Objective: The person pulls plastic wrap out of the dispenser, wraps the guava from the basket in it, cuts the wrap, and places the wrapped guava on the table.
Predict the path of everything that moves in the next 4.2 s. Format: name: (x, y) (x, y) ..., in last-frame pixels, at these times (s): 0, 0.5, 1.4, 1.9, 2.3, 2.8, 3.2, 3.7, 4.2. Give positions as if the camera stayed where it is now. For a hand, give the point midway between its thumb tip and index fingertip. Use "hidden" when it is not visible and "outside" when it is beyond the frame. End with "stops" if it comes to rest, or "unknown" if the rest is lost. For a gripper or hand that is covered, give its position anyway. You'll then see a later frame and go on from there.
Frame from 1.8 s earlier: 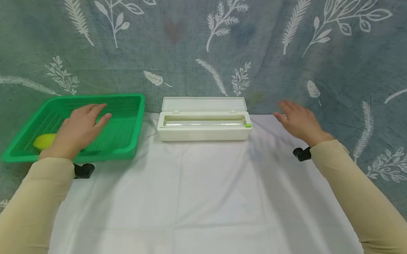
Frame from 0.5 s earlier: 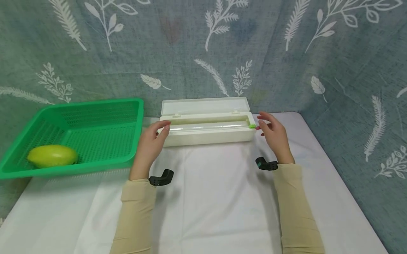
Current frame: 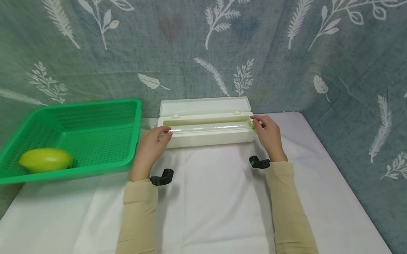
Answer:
right hand: (245, 117) (237, 124) (234, 128) (234, 128) (235, 126) (237, 123) stops

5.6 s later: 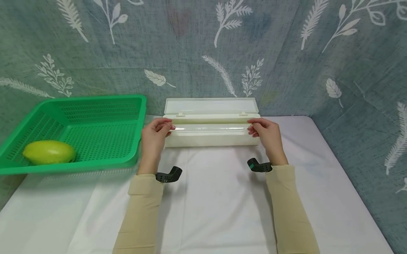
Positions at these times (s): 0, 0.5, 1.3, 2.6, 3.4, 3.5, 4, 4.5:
left hand: (163, 121) (163, 123) (161, 120) (157, 117) (156, 115) stops
right hand: (244, 122) (248, 121) (249, 120) (252, 117) (256, 115) (256, 115) (250, 118) (249, 119)

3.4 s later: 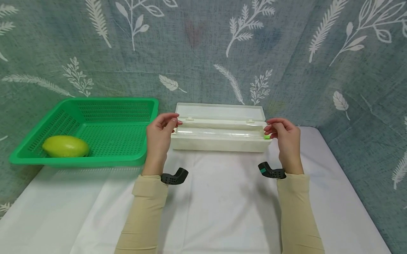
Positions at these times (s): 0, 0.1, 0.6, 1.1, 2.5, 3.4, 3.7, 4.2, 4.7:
left hand: (170, 117) (170, 116) (169, 116) (169, 115) (168, 114) (166, 112) (166, 112) (164, 111) (163, 109)
right hand: (264, 121) (264, 121) (258, 124) (257, 125) (262, 123) (268, 119) (268, 118) (271, 117) (273, 116)

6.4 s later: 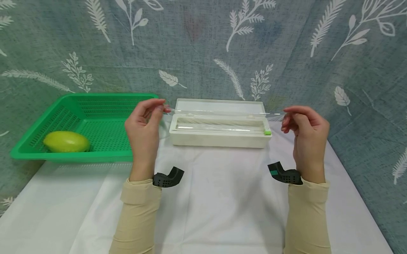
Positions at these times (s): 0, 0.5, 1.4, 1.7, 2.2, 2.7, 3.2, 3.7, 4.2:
clear plastic wrap: (223, 122) (224, 122) (226, 121) (226, 121) (226, 122) (227, 122) (228, 122) (230, 125) (230, 128)
left hand: (157, 103) (155, 102) (151, 101) (151, 102) (149, 102) (145, 102) (144, 102) (139, 105) (131, 108)
right hand: (282, 110) (285, 110) (292, 112) (295, 112) (298, 113) (304, 114) (308, 116) (313, 119) (321, 124)

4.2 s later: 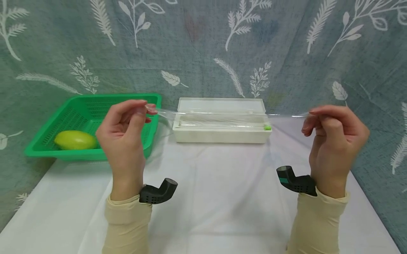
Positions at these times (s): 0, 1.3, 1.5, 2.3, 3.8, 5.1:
clear plastic wrap: (228, 121) (222, 154) (223, 159) (222, 176) stops
left hand: (138, 105) (140, 175) (145, 192) (155, 220) (164, 223) (165, 224)
right hand: (312, 115) (301, 178) (299, 191) (280, 225) (267, 233) (263, 230)

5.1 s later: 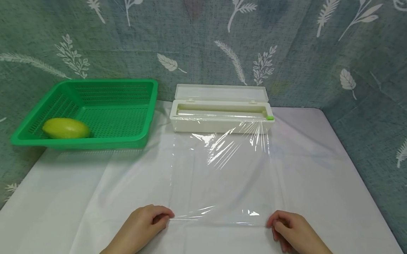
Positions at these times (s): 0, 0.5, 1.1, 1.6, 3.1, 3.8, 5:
left hand: (162, 218) (165, 217) (161, 217) (160, 219) (164, 215) (158, 210) (106, 169)
right hand: (263, 225) (260, 224) (259, 215) (259, 213) (265, 223) stops

